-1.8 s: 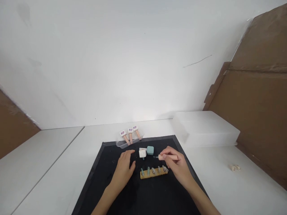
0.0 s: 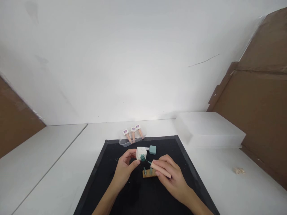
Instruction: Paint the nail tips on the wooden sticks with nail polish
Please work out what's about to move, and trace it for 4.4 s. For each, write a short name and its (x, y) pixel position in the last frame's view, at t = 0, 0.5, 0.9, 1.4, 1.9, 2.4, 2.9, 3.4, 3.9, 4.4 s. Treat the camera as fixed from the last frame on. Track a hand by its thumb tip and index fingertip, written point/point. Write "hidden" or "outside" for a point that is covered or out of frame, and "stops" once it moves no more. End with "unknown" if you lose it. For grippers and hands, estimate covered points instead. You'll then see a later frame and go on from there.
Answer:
left hand: (140, 158)/(139, 152) (140, 159)/(137, 151) (141, 161)/(138, 155) (139, 161)/(138, 152) (138, 162)/(137, 153) (139, 162)/(135, 157) (140, 164)/(139, 156) (140, 165)/(138, 158) (141, 165)/(137, 160) (140, 163)/(135, 158)
right hand: (158, 170)/(152, 162) (156, 171)/(149, 164) (156, 171)/(147, 163) (156, 170)/(148, 164) (152, 167)/(147, 166) (156, 166)/(151, 161) (156, 170)/(148, 164) (154, 162)/(150, 162) stops

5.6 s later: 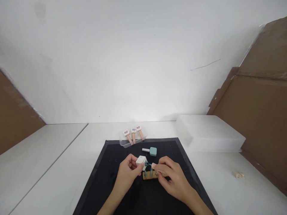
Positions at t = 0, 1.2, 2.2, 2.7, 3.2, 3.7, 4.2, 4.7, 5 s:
pink nail polish brush cap: (160, 170) (158, 170) (161, 167) (161, 167) (162, 166) (168, 159) (172, 159) (171, 159) (172, 156)
white square nail polish bottle: (142, 162) (143, 163) (146, 161) (146, 160) (144, 159) (142, 155) (147, 156) stops
left hand: (144, 162)/(139, 164) (145, 166)/(141, 166) (147, 167)/(144, 163) (148, 167)/(142, 162) (146, 165)/(140, 162) (141, 160)/(141, 155) (145, 160)/(148, 153) (144, 161)/(149, 150) (134, 167)/(142, 161)
right hand: (160, 170)/(153, 168) (159, 171)/(152, 170) (159, 166)/(158, 166) (159, 162)/(159, 167) (159, 161)/(162, 167) (166, 154)/(166, 159) (169, 154)/(170, 158) (169, 154)/(170, 159) (171, 152)/(170, 156)

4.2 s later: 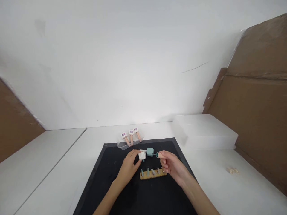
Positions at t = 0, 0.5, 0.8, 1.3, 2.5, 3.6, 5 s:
pink nail polish brush cap: (163, 156) (162, 156) (163, 154) (164, 151) (155, 163) (154, 161) (155, 166)
wooden stand with nail tips: (154, 174) (154, 174) (154, 174) (153, 174) (152, 182) (152, 185) (152, 186)
left hand: (140, 160)/(143, 153) (139, 160)/(144, 150) (130, 167)/(137, 161) (144, 181)/(144, 174) (146, 174)/(144, 175) (145, 174)/(144, 173) (147, 179)/(146, 178)
right hand: (161, 152)/(161, 156) (161, 152)/(162, 157) (162, 150)/(162, 153) (162, 150)/(162, 149) (154, 157)/(154, 162) (156, 155)/(153, 160) (155, 160)/(154, 166)

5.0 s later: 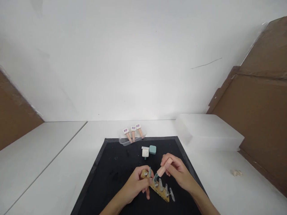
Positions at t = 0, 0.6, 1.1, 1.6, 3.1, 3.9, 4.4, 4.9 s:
wooden stand with nail tips: (156, 186) (155, 185) (155, 186) (155, 186) (148, 172) stops
left hand: (154, 181)/(152, 179) (154, 182)/(152, 180) (154, 183)/(152, 181) (153, 182)/(151, 181) (145, 177)/(151, 176) (146, 178)/(152, 177) stops
right hand: (164, 162)/(162, 168) (164, 159)/(161, 166) (164, 158)/(162, 165) (166, 157)/(164, 164) (160, 165)/(162, 172) (159, 167)/(161, 174) (160, 168)/(166, 178) (161, 165)/(163, 172)

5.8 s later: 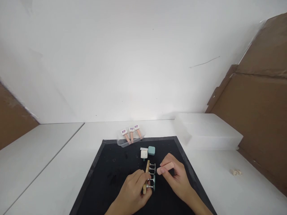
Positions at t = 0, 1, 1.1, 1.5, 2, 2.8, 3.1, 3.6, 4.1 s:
pink nail polish brush cap: (165, 168) (162, 174) (162, 172) (166, 166) (162, 168) (163, 171) (161, 173) (163, 173) (161, 174)
wooden stand with nail tips: (146, 176) (147, 176) (147, 176) (146, 177) (146, 177) (152, 195) stops
left hand: (144, 183)/(151, 182) (144, 182)/(151, 182) (145, 182)/(151, 181) (144, 183)/(150, 181) (144, 183)/(150, 181) (146, 176)/(146, 177) (146, 177)/(143, 179) stops
right hand: (161, 167)/(162, 175) (158, 172)/(162, 183) (157, 171)/(161, 181) (162, 165)/(163, 173) (158, 168)/(160, 175) (163, 172)/(158, 171) (160, 174)/(154, 173) (164, 175)/(156, 178) (160, 176)/(153, 178)

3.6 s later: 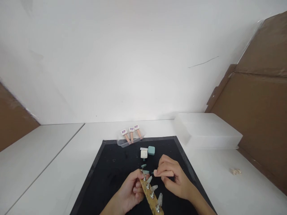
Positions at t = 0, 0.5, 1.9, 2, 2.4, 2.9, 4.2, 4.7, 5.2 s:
right hand: (163, 175)/(156, 178) (160, 176)/(152, 178) (163, 172)/(160, 175) (161, 174)/(158, 176) (163, 172)/(162, 178) (163, 174)/(161, 180) stops

